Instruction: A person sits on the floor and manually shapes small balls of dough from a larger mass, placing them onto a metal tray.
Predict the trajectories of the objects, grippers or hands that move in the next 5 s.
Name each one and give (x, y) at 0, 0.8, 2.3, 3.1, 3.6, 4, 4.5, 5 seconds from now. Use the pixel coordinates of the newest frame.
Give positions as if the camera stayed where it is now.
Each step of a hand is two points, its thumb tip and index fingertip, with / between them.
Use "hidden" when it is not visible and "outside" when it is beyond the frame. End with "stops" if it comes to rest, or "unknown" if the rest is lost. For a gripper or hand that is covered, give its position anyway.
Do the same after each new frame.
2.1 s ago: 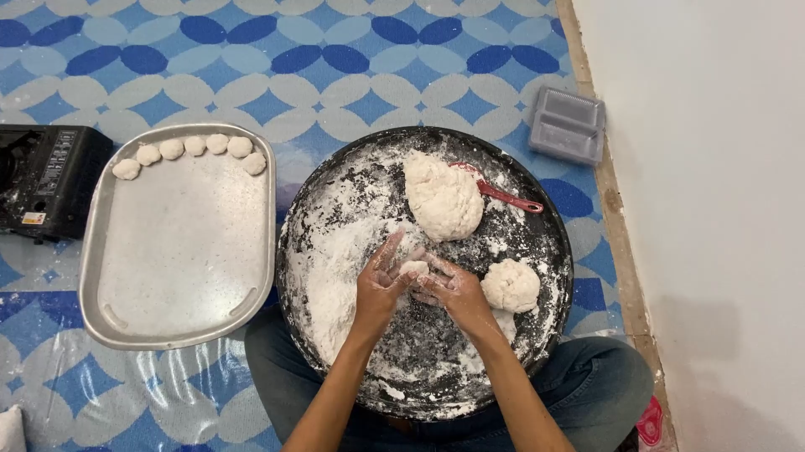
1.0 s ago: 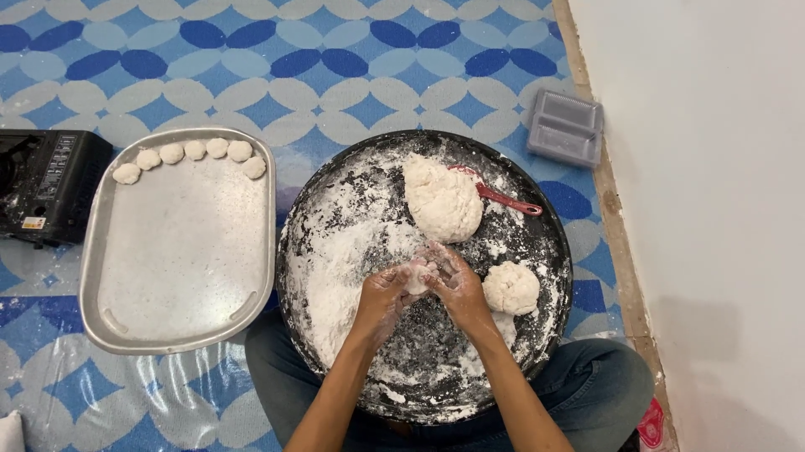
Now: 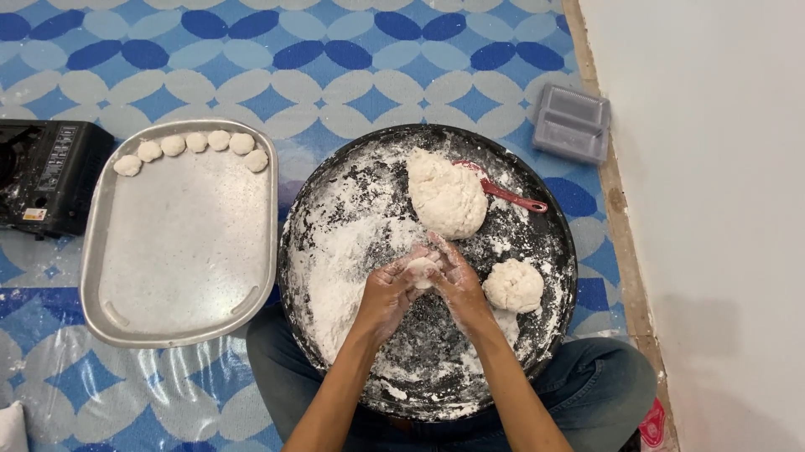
left hand: (415, 268)/(419, 254) (423, 271)/(424, 254) (416, 266)/(417, 253) (409, 265)/(410, 255) (423, 278)/(423, 263) (418, 275)/(422, 266) (428, 289)/(424, 271) (418, 273)/(417, 267)
right hand: (434, 271)/(445, 239) (427, 266)/(437, 234) (439, 271)/(441, 245) (432, 278)/(439, 271) (425, 291)/(444, 244) (442, 282)/(449, 251) (436, 287)/(451, 248) (438, 288)/(454, 253)

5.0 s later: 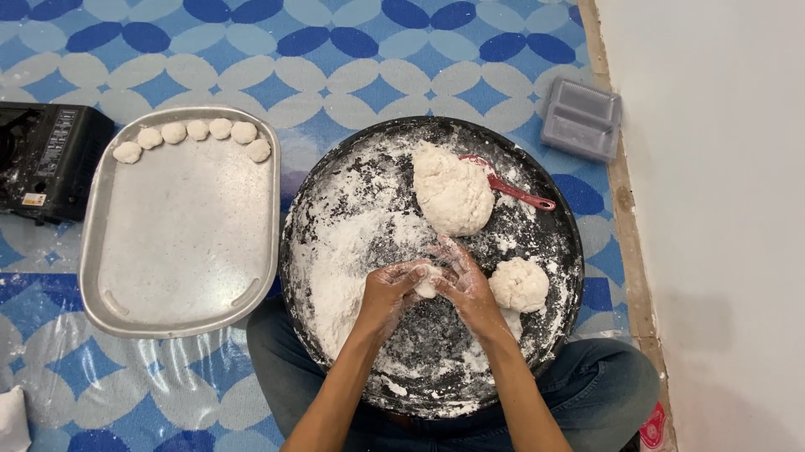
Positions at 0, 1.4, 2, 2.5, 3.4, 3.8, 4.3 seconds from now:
small dough ball: (426, 282) (353, 244) (229, 155) (237, 150) stops
medium dough lump: (518, 285) (518, 285) (518, 285) (518, 285) (506, 275) (500, 279) (484, 283)
left hand: (422, 270)/(421, 264) (371, 254)/(351, 230) (227, 160)/(220, 142) (251, 160)/(235, 146) (437, 261)/(438, 258) (424, 262)/(429, 252) (475, 305)/(479, 255)
right hand: (442, 285)/(459, 250) (445, 282)/(445, 274) (443, 279)/(439, 275) (445, 273)/(446, 266) (522, 258)/(519, 239) (493, 301)/(499, 239) (497, 276)/(505, 235)

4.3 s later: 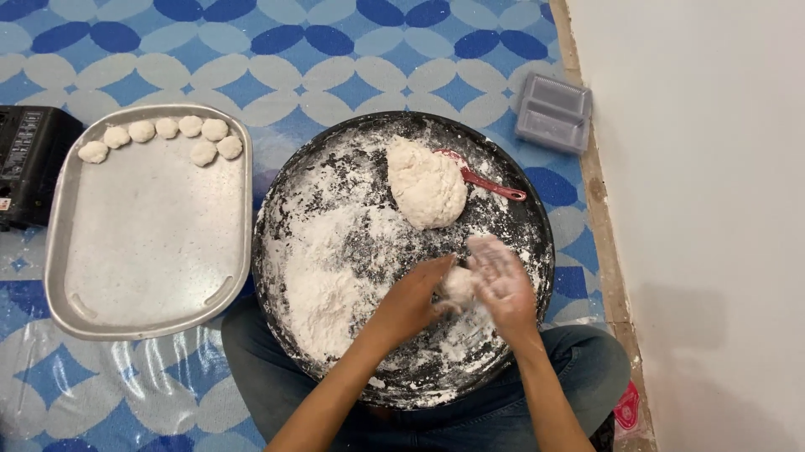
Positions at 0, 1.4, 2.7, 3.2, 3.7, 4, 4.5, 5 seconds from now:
medium dough lump: (460, 285) (455, 269) (456, 275) (453, 276) (452, 272) (455, 275) (459, 276) (448, 269)
small dough ball: hidden hidden hidden hidden hidden hidden (521, 233) (478, 239)
left hand: (450, 308)/(454, 258) (461, 287)/(443, 262) (449, 279)/(446, 265) (450, 276)/(447, 234) (454, 288)/(452, 253) (471, 292)/(459, 248) (486, 283)/(458, 215) (446, 292)/(430, 241)
right hand: (471, 279)/(478, 237) (469, 257)/(484, 242) (480, 267)/(489, 250) (485, 282)/(494, 228) (472, 280)/(480, 229) (468, 274)/(482, 233) (522, 254)/(548, 197) (481, 290)/(481, 240)

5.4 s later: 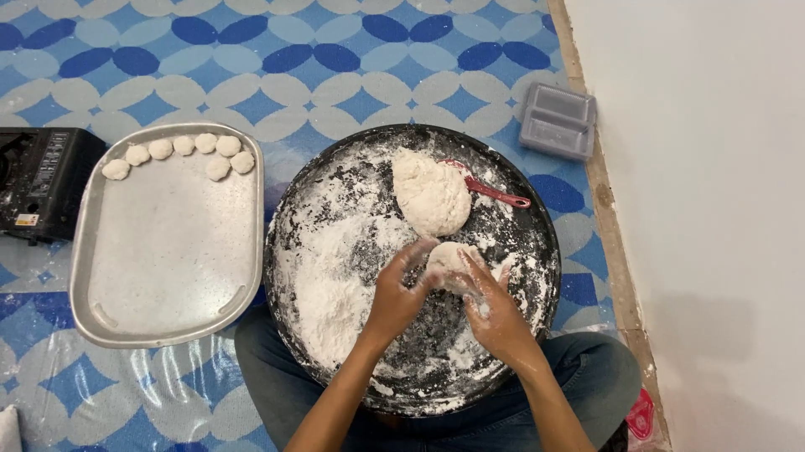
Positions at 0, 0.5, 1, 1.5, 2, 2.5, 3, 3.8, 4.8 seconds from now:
small dough ball: (449, 249) (413, 255) (400, 262) (391, 264) (385, 266) hidden hidden hidden hidden
left hand: (439, 271)/(433, 242) (423, 278)/(413, 235) (378, 248)/(378, 226) (345, 244)/(343, 225) (351, 245)/(347, 228) (342, 243)/(339, 229) (345, 245)/(347, 234) (421, 246)/(386, 203) (412, 255)/(389, 209)
right hand: (470, 304)/(461, 243) (477, 288)/(474, 250) (397, 299)/(399, 265) (393, 288)/(396, 253) (374, 289)/(383, 246) (352, 248)/(382, 210) (360, 258)/(370, 225) (491, 315)/(485, 272) (491, 310)/(483, 270)

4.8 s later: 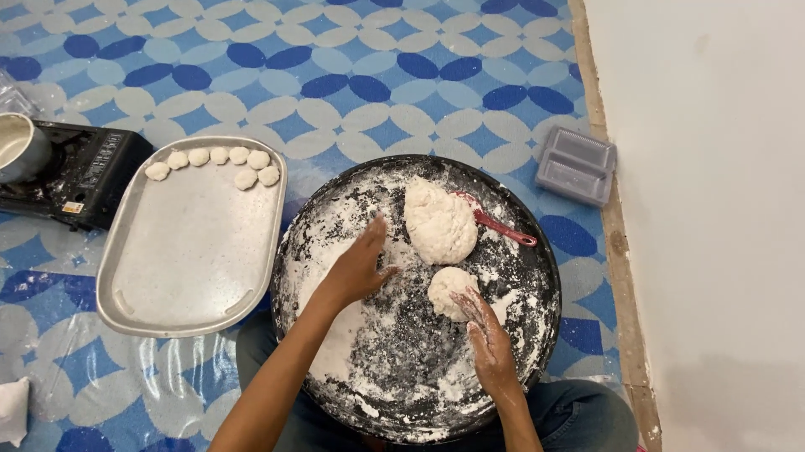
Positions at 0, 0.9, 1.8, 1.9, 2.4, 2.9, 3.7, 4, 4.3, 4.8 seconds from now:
small dough ball: hidden (410, 271) (405, 281) (405, 284) (410, 299) (412, 297) (411, 302) (411, 305) (409, 289) (399, 282)
left hand: (401, 267)/(385, 219) (408, 279)/(409, 265) (398, 278)/(408, 273) (402, 279)/(408, 273) (410, 290)/(416, 281) (402, 283)/(416, 283) (366, 259)/(417, 269) (364, 257)/(399, 255) (414, 297)/(418, 281) (397, 281)/(400, 271)
right hand: (470, 331)/(467, 290) (452, 309)/(451, 279) (402, 308)/(412, 267) (403, 307)/(413, 268) (396, 312)/(430, 252) (408, 306)/(429, 257) (399, 306)/(418, 262) (404, 315)/(403, 293) (408, 301)/(425, 252) (410, 292)/(425, 261)

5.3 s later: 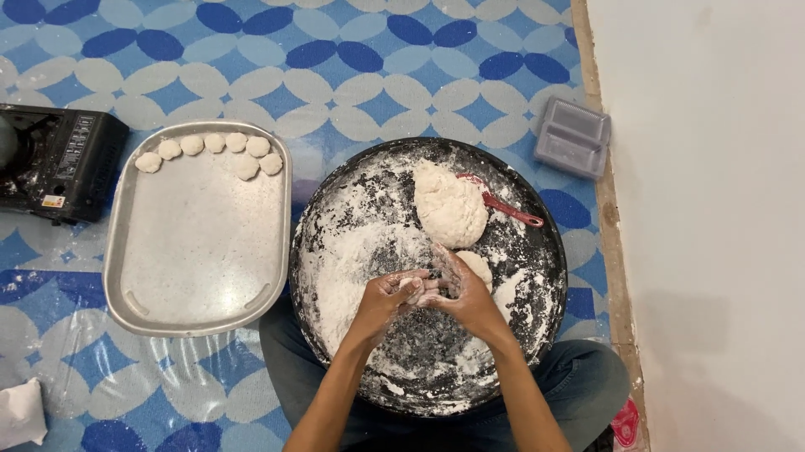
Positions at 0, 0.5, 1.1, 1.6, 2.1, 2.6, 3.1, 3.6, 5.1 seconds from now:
small dough ball: (413, 288) (424, 284) (425, 288) (420, 284) (418, 281) (422, 285) (427, 283) (425, 276) (435, 276)
left hand: (414, 280)/(422, 275) (419, 272)/(426, 267) (415, 282)/(418, 271) (411, 275)/(411, 267) (420, 288)/(414, 274) (411, 271)/(419, 271) (429, 300)/(423, 260) (418, 274)/(420, 263) (426, 282)/(426, 271)
right hand: (418, 301)/(440, 249) (420, 295)/(442, 246) (423, 301)/(430, 264) (434, 298)/(445, 269) (431, 283)/(441, 263) (446, 288)/(448, 268) (435, 279)/(436, 260) (434, 289)/(443, 261) (446, 275)/(439, 263)

